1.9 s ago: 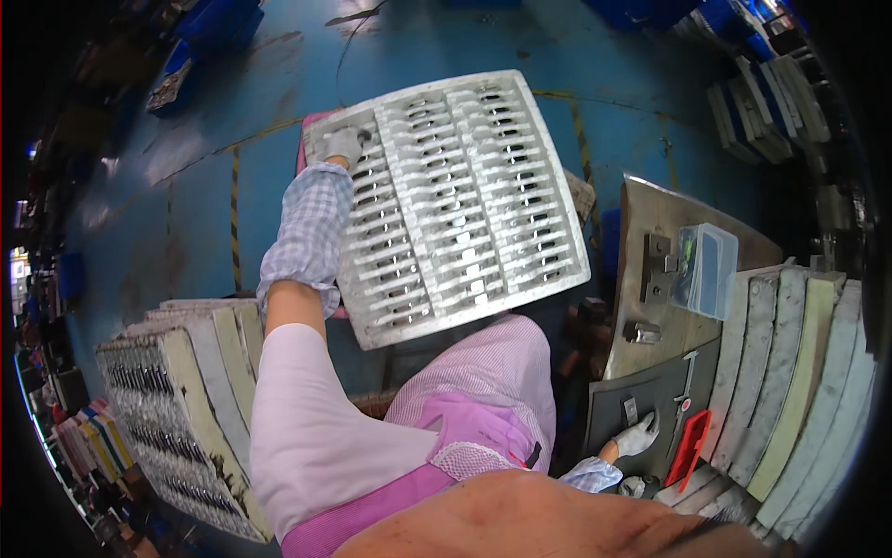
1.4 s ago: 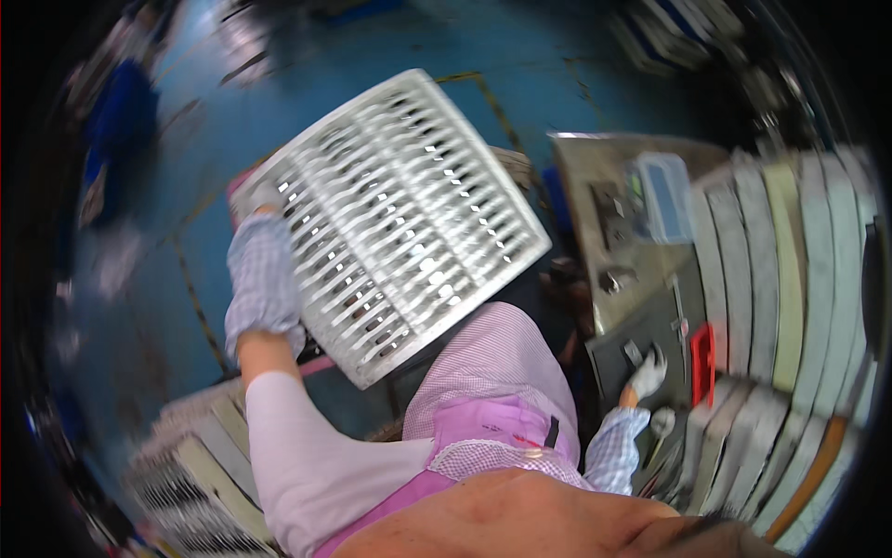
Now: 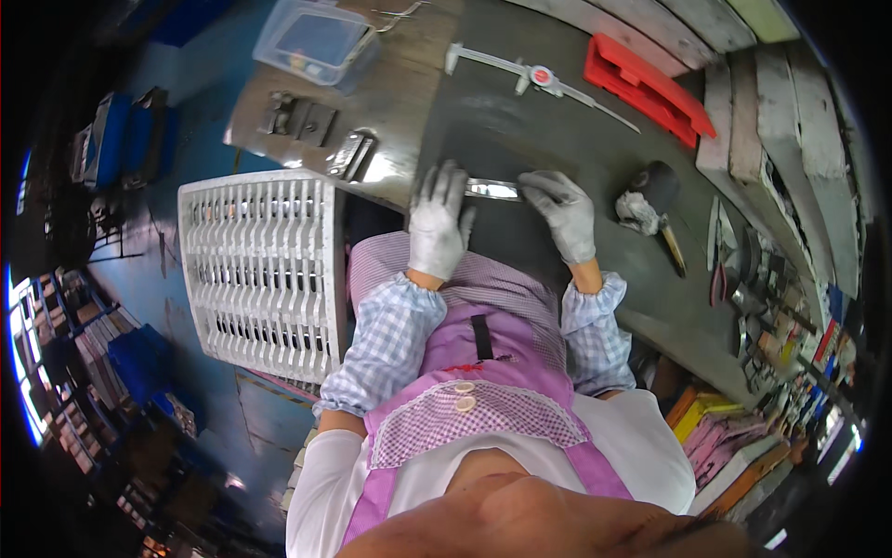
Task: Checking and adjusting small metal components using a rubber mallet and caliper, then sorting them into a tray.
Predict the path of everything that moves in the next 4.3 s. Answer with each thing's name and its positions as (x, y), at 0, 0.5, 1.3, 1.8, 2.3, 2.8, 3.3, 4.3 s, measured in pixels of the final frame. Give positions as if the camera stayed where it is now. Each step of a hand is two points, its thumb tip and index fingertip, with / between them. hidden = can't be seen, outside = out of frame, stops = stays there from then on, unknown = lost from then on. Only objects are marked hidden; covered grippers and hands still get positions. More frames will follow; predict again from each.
rubber mallet: (651, 206) (651, 206) (674, 272) (641, 215) (641, 215) (641, 215) (622, 210) (641, 211)
curved chrome metal component: (486, 188) (493, 191) (485, 216) (505, 239) (487, 190) stops
left hand: (465, 204)/(452, 168) (468, 204)/(456, 170) (488, 210)/(475, 217) (507, 256)/(501, 243) (475, 213)/(462, 174) (477, 212)/(452, 171) stops
right hand: (520, 196)/(514, 184) (532, 204)/(531, 193) (638, 262)/(624, 248) (514, 253)/(507, 222) (520, 191)/(514, 178) (532, 204)/(532, 191) (619, 223)/(604, 231) (526, 202)/(527, 189)

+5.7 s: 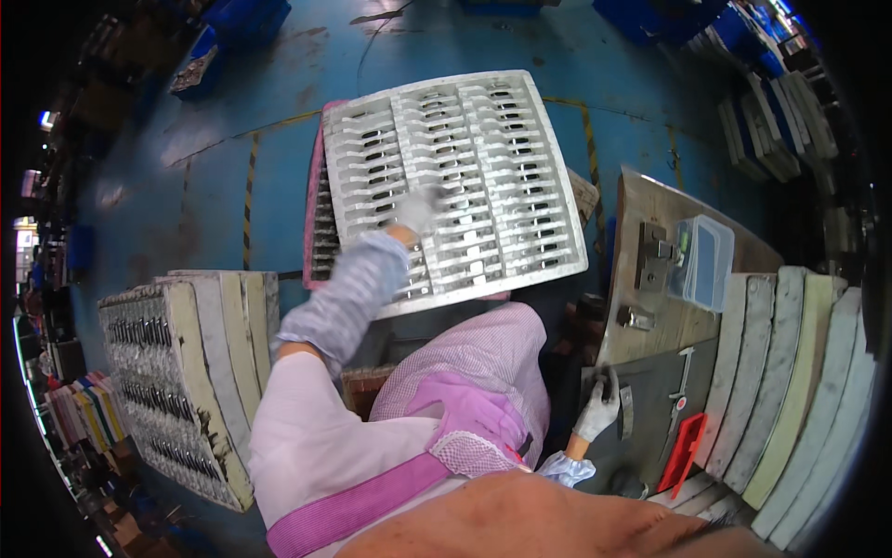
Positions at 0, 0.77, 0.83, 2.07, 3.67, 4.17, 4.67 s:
curved chrome metal component: hidden hidden hidden (620, 393) (580, 365) (367, 106) hidden
left hand: (429, 204)/(433, 197) (332, 97)/(336, 95) (355, 99)/(359, 99) (605, 388)/(623, 378) (571, 371)/(584, 353) (372, 108)/(376, 106) (346, 131)/(342, 116)
right hand: (596, 381)/(607, 368) (597, 372)/(602, 360) (600, 376)/(605, 366) (625, 410)/(624, 404) (581, 377)/(588, 359) (515, 348)/(511, 335) (577, 282)/(594, 272)

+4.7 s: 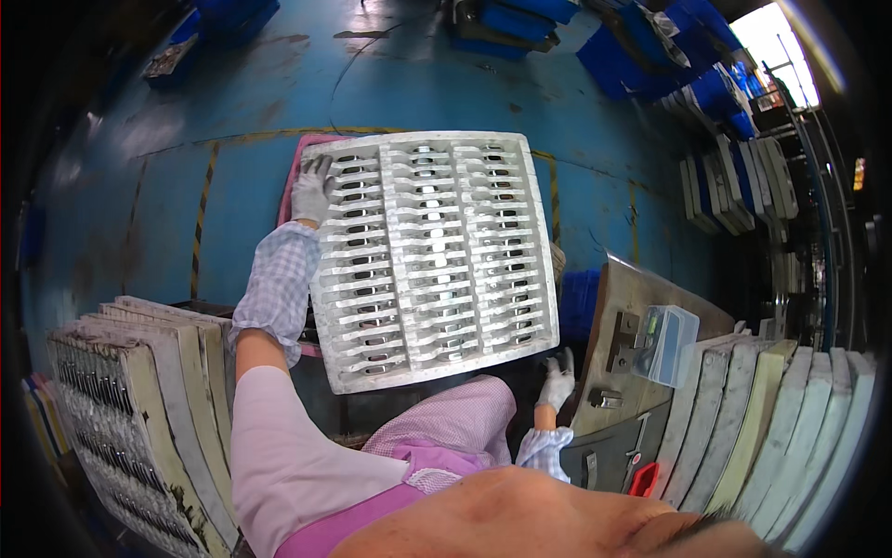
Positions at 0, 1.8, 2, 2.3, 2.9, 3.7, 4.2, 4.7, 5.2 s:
white foam tray: (432, 254) outside outside outside (140, 534) outside stops
curved chrome metal component: hidden hidden hidden hidden hidden (448, 332) (433, 345) (552, 475) (589, 460)
left hand: (330, 176)/(328, 157) outside/(206, 538) outside outside unknown
right hand: (551, 359)/(566, 348) (445, 398)/(430, 353) (246, 468)/(241, 408) (176, 458)/(164, 383) (420, 415)/(410, 386) (527, 494)/(535, 479) (509, 481)/(516, 464) (553, 481)/(555, 470) (590, 476)/(588, 471)

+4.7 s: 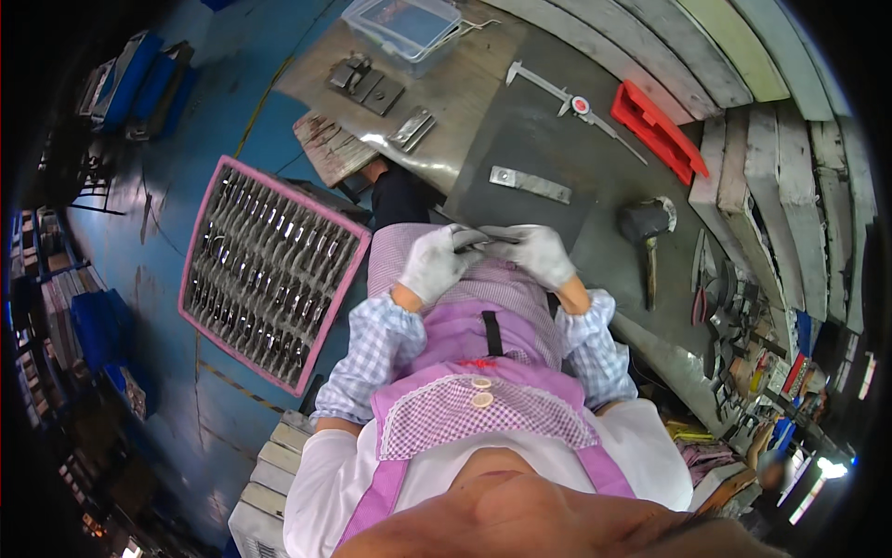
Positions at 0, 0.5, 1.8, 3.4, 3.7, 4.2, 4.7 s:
curved chrome metal component: (484, 239) (507, 178) (348, 259) hidden hidden hidden hidden
curved chrome metal component: hidden hidden hidden (507, 179) (534, 189) (536, 189) (523, 188)
left hand: (474, 250)/(475, 231) (492, 189)/(492, 164) (357, 264)/(358, 255) (485, 189)/(481, 165) (511, 204)/(506, 166) (512, 204)/(506, 166) (518, 203)/(498, 193)
right hand: (491, 242)/(485, 229) (533, 188)/(531, 185) (511, 214)/(503, 199) (533, 186)/(531, 181) (563, 203)/(563, 194) (565, 205)/(569, 191) (646, 244)/(664, 236)

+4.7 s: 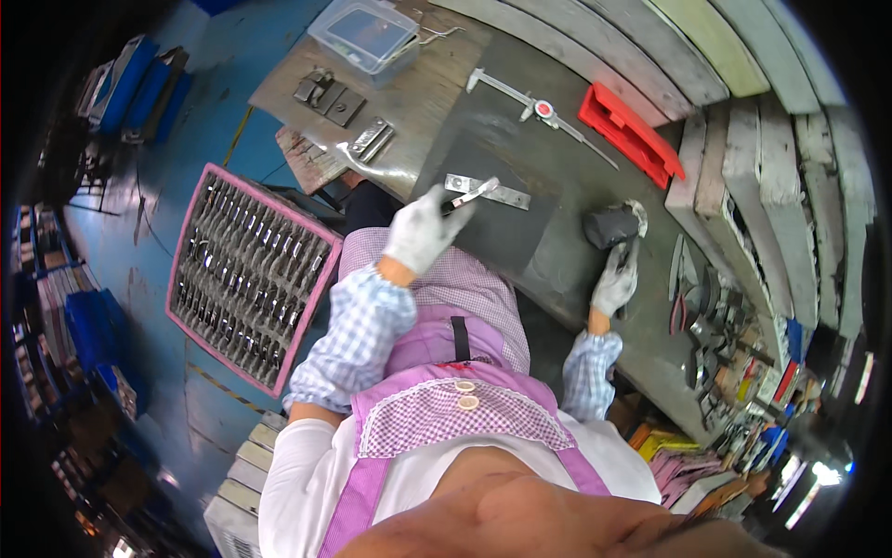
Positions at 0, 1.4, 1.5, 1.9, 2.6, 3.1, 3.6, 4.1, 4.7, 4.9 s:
curved chrome metal component: (472, 194) (457, 186) (465, 187) (488, 197) (462, 219) (318, 251) hidden hidden hidden hidden
curved chrome metal component: hidden hidden hidden hidden hidden hidden (306, 253) (434, 231) (467, 187) (488, 196)
left hand: (466, 210)/(448, 200) (441, 203)/(437, 182) (453, 205)/(451, 177) (469, 217)/(458, 175) (463, 236)/(459, 204) (317, 257)/(318, 247) (307, 260)/(304, 256) (420, 237)/(422, 221) (459, 203)/(451, 169) (464, 216)/(456, 175)
right hand: (615, 247)/(636, 239) (487, 189)/(486, 186) (493, 190)/(490, 187) (519, 212)/(522, 200) (468, 230)/(459, 218) (484, 211)/(472, 195) (479, 216)/(468, 201) (442, 235)/(439, 220) (486, 192)/(485, 189) (521, 207)/(520, 198)

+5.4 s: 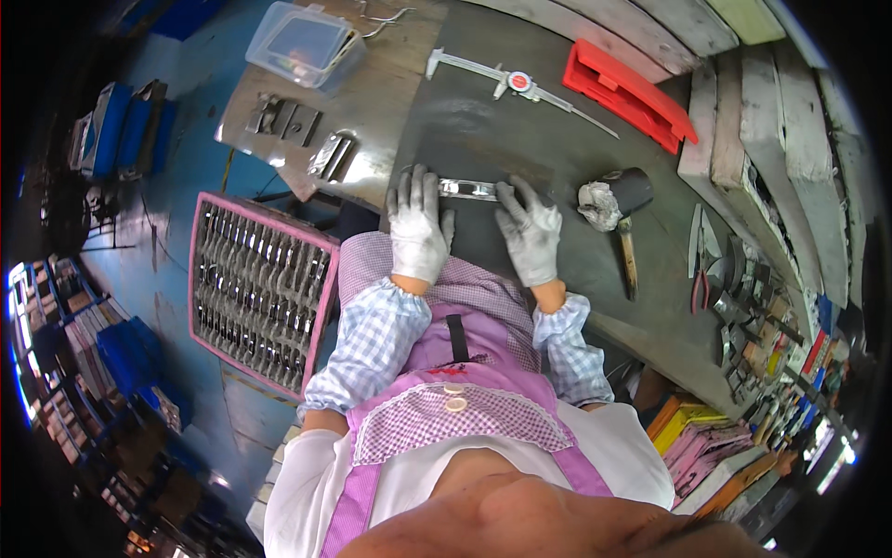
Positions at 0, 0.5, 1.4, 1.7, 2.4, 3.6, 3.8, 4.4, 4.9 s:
clear plastic lidded box: (305, 47) (305, 47) (305, 47) (300, 56) (313, 57) (317, 31) (292, 60) (305, 50) (305, 50)
curved chrome metal component: (466, 190) (348, 260) hidden hidden hidden hidden hidden hidden hidden
curved chrome metal component: hidden hidden hidden hidden hidden hidden hidden (285, 255) (408, 248)
left hand: (447, 214)/(428, 174) (348, 270)/(344, 250) (268, 229)/(262, 218) (276, 197)/(269, 185) (295, 201)/(293, 187) (344, 68)/(303, 40) (348, 96)/(324, 70) (299, 262)/(292, 255) (398, 258)/(396, 242)
right hand: (500, 211)/(502, 185) (419, 240)/(405, 231) (365, 12)/(386, 31) (315, 50)/(335, 10) (320, 68)/(334, 11) (396, 16)/(407, 4) (431, 20)/(432, 26) (427, 246)/(415, 234) (417, 257)/(414, 236)

